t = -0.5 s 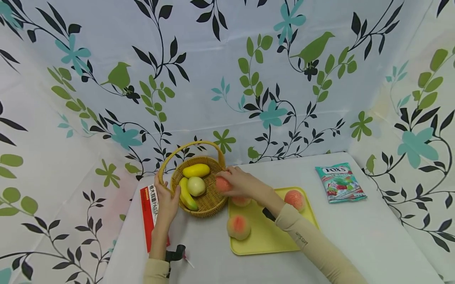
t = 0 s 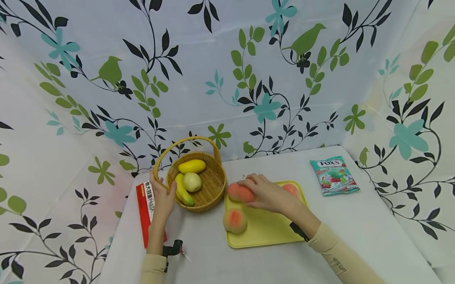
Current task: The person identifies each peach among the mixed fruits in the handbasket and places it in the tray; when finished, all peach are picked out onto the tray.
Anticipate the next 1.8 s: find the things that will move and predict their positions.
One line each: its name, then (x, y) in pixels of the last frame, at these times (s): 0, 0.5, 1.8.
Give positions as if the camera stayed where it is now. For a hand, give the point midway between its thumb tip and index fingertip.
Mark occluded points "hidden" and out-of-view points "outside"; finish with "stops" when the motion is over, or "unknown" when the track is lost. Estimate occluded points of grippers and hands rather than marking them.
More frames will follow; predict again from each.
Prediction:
pink-red peach: (246, 192) (264, 216) (269, 222)
right hand: (239, 194) (256, 216) (261, 222)

